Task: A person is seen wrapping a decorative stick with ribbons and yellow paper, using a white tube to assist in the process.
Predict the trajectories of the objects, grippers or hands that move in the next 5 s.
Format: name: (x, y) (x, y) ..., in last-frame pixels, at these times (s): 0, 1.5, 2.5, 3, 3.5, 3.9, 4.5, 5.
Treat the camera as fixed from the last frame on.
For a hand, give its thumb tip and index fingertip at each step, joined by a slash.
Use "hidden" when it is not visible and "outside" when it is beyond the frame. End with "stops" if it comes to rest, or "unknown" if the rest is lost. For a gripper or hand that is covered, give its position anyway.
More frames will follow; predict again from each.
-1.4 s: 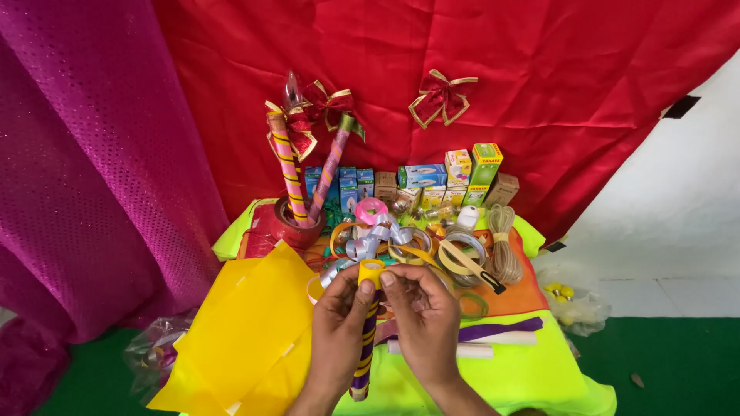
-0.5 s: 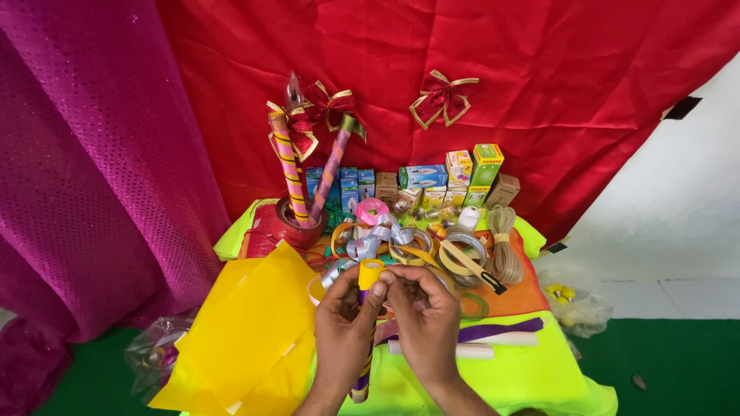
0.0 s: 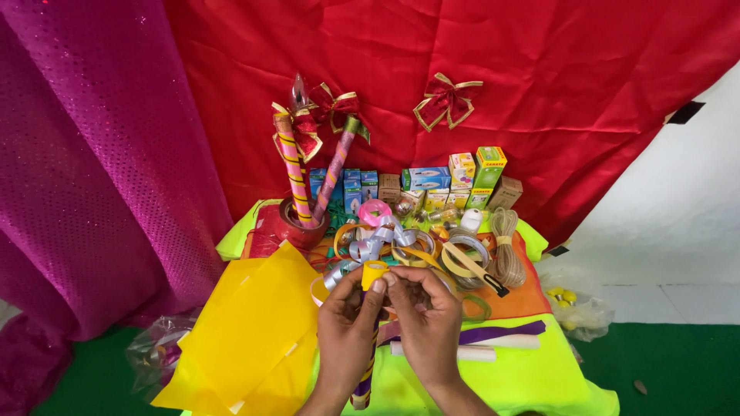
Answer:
purple stick with yellow ribbon and yellow paper tip: (370, 335) (375, 339) (380, 349) (381, 348) (385, 357) (388, 355) (392, 362) (389, 362)
left hand: (382, 289)/(383, 271) (377, 285)/(389, 270) (380, 290)/(403, 297) (392, 293)/(412, 285) (388, 291)/(413, 304) (374, 281)/(404, 311) (387, 287)/(415, 310) (386, 286)/(412, 309)
right hand: (388, 283)/(386, 276) (389, 283)/(388, 278) (402, 291)/(401, 274) (403, 290)/(404, 277) (405, 299)/(412, 287) stops

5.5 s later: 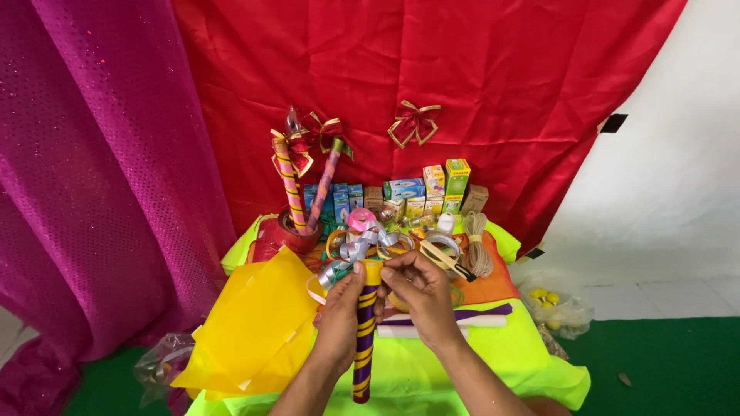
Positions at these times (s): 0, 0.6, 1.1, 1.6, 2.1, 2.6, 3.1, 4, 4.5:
purple stick with yellow ribbon and yellow paper tip: (365, 330) (362, 325) (349, 334) (346, 333) (351, 340) (342, 342) stops
left hand: (358, 264)/(382, 281) (360, 264)/(382, 277) (365, 285)/(380, 297) (365, 288)/(378, 297) (361, 292)/(381, 300) (366, 298)/(379, 308) (362, 297)/(378, 305) (371, 305)/(379, 305) (367, 300)/(378, 310)
right hand: (386, 275)/(386, 269) (389, 263)/(384, 257) (376, 293)/(377, 286) (378, 290)/(376, 287) (375, 289)/(377, 296) (378, 288)/(375, 294) (371, 292)/(374, 292) (375, 285)/(372, 294) (378, 286)/(372, 291)

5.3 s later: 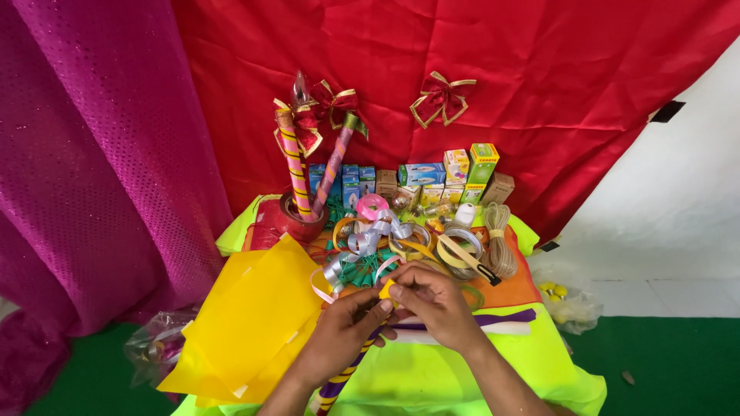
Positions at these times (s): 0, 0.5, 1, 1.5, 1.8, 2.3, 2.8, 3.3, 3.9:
purple stick with yellow ribbon and yellow paper tip: (356, 351) (363, 322) (381, 297) (370, 293) (368, 295) (372, 296) (378, 293) (381, 292) (385, 289)
left hand: (389, 309)/(399, 304) (373, 289)/(376, 265) (356, 263)/(355, 233) (341, 264)/(337, 240) (339, 265)/(334, 241) (339, 262)/(342, 242) (341, 260)/(344, 237) (350, 266)/(348, 240) (333, 253)/(325, 221)
right hand: (394, 290)/(388, 295) (400, 282)/(395, 270) (384, 309)/(378, 291) (367, 316)/(376, 303) (366, 317)/(374, 302) (368, 318)/(383, 301) (373, 314)/(389, 295) (379, 311)/(392, 292) (377, 306)/(392, 289)

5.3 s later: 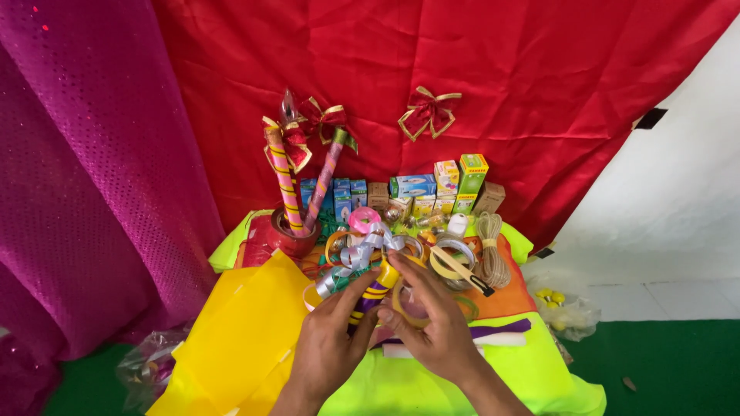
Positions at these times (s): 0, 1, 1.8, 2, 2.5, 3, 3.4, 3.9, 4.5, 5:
purple stick with yellow ribbon and yellow paper tip: (360, 314) (366, 328) (368, 328) (361, 335) (363, 313) stops
left hand: (375, 316)/(374, 272) (386, 321)/(393, 294) (392, 324)/(385, 287) (384, 314)/(375, 280) (348, 280)/(346, 267) (336, 280)/(347, 265) (304, 266)/(311, 240) (310, 270)/(326, 251) (312, 268)/(335, 260) (317, 273)/(337, 265)
right hand: (380, 315)/(389, 259) (423, 281)/(416, 292) (420, 278)/(415, 271) (407, 289)/(411, 261) (375, 311)/(376, 293) (364, 333)/(358, 321) (362, 335)/(364, 319) (363, 335)/(367, 321) (361, 334)/(368, 320) (362, 337)/(363, 314)

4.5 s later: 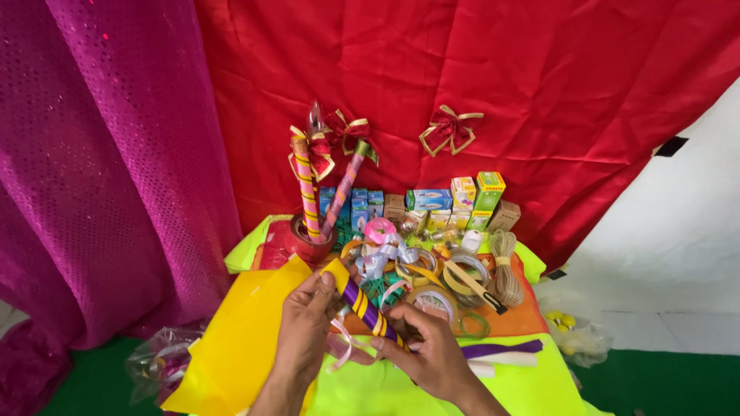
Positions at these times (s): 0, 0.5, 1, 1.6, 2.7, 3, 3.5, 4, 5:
purple stick with yellow ribbon and yellow paper tip: (372, 319) (375, 320) (395, 315) (396, 317) (397, 314) (397, 313) (394, 317) (389, 315) (383, 316)
left hand: (330, 277)/(351, 271) (333, 282)/(353, 275) (353, 287)/(353, 263) (363, 292)/(355, 291) (358, 289)/(357, 288) (362, 290)/(357, 268) (364, 291)/(363, 267) (356, 287)/(352, 258) (344, 283)/(352, 265)
right hand: (374, 345)/(382, 332) (376, 349)/(377, 326) (383, 330)/(391, 325) (389, 337)/(394, 322) (395, 335)/(402, 310) (394, 334)/(404, 312) (390, 339)/(397, 315) (392, 337)/(389, 321) (386, 338)/(389, 311)

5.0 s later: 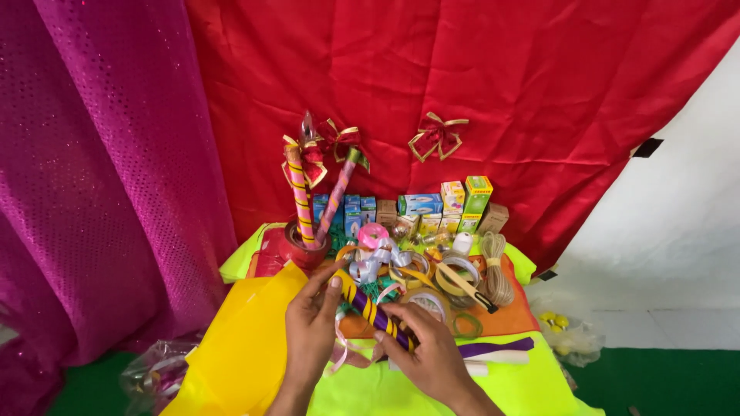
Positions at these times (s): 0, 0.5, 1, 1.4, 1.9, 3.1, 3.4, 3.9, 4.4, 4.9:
purple stick with yellow ribbon and yellow paper tip: (377, 317) (377, 320) (373, 320) (362, 311) (364, 307) outside outside outside stops
left hand: (338, 285)/(345, 268) (339, 289)/(344, 270) (346, 290)/(327, 253) (352, 296)/(361, 295) (351, 289)/(365, 282) outside/(400, 377) outside/(407, 385) outside/(408, 389) outside/(410, 391) outside/(420, 395)
right hand: (380, 338)/(382, 311) (379, 341)/(381, 314) (377, 342)/(377, 317) (376, 327)/(377, 316) (387, 314)/(384, 302) (422, 399)/(423, 353) (420, 401)/(420, 353) (422, 398)/(417, 359) (428, 389)/(423, 370) (442, 376)/(427, 369)

